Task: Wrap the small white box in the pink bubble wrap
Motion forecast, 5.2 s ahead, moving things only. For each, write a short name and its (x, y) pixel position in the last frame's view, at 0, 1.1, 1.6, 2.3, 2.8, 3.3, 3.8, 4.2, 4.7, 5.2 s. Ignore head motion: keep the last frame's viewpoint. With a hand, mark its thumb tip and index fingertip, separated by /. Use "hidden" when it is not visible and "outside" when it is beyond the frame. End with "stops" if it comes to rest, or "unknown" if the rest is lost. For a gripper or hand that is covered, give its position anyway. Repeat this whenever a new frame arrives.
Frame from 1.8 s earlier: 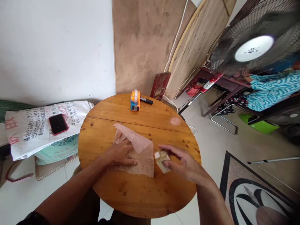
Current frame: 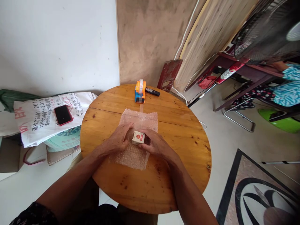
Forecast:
pink bubble wrap sheet: (136, 139) (135, 139) (138, 140) (137, 140) (140, 130) (140, 129) (140, 130) (140, 132) (139, 131) (133, 130)
left hand: (125, 141)/(134, 123) (125, 140)/(133, 123) (122, 162)/(127, 162) (125, 160)/(126, 164) (128, 131)/(128, 132) (137, 135)/(133, 133) (136, 134)/(133, 135) (137, 137)/(133, 138) (138, 137)/(136, 131) (125, 134)/(125, 130)
right hand: (140, 145)/(137, 134) (139, 146)/(137, 131) (148, 141)/(148, 140) (148, 140)/(149, 138) (145, 143)/(147, 136) (148, 137)/(150, 138) (147, 135)/(151, 137) (145, 138)/(149, 140) (144, 139)/(141, 138) (137, 144)/(135, 141)

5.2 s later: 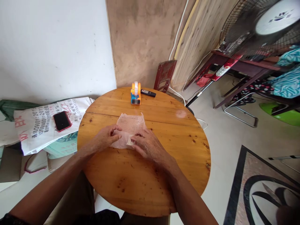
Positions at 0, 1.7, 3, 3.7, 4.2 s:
pink bubble wrap sheet: (129, 132) (135, 131) (143, 133) stops
right hand: (133, 145)/(131, 142) (133, 146)/(131, 142) (142, 141)/(140, 133) (142, 127)/(137, 125) (149, 141)/(158, 134)

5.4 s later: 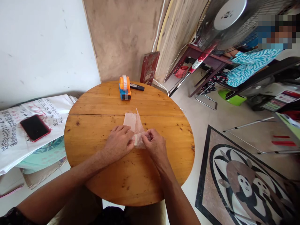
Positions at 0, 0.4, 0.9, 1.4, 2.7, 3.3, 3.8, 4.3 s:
right hand: (143, 135)/(145, 137) (144, 136)/(145, 140) (139, 137)/(141, 138) (135, 133)/(134, 131) (134, 131)/(130, 133) (139, 121)/(137, 119) (133, 119)/(135, 118) (132, 118)/(135, 118)

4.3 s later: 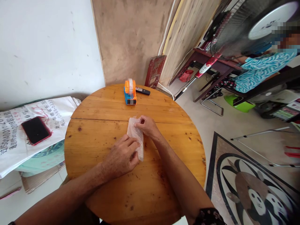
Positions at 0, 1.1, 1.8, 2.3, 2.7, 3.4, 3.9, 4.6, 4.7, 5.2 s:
pink bubble wrap sheet: (136, 137) (138, 144) (137, 156) (135, 157) (137, 146) (135, 142) (137, 146) (138, 149) (138, 150) (135, 148)
left hand: (134, 152)/(140, 148) (132, 149)/(133, 146) (132, 151)/(134, 150) (128, 154)/(136, 150) (133, 142)/(132, 144) (136, 143)/(132, 127) (139, 149)/(142, 139) (140, 152)/(140, 145) (139, 151)/(141, 144) (137, 145)/(136, 141)
right hand: (136, 125)/(140, 125) (141, 144)/(149, 144) (144, 161)/(139, 162) (142, 159)/(137, 163) (138, 141)/(142, 140) (135, 148)/(135, 136) (142, 141)/(139, 138) (144, 137)/(142, 138) (144, 137)/(142, 138) (140, 142)/(136, 144)

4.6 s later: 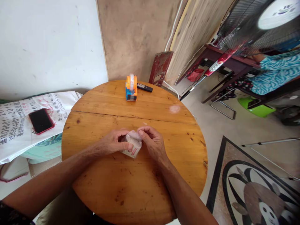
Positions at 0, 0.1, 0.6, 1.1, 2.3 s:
small white box with red logo: (133, 147) (133, 147) (131, 145) (131, 143) (129, 141)
left hand: (134, 146)/(137, 140) (134, 145)/(137, 139) (132, 140)/(133, 137) (129, 138)/(132, 134) (129, 135)/(132, 135)
right hand: (140, 132)/(138, 134) (140, 132)/(138, 134) (136, 137)/(132, 139) (135, 137)/(130, 137) (136, 141)/(131, 140)

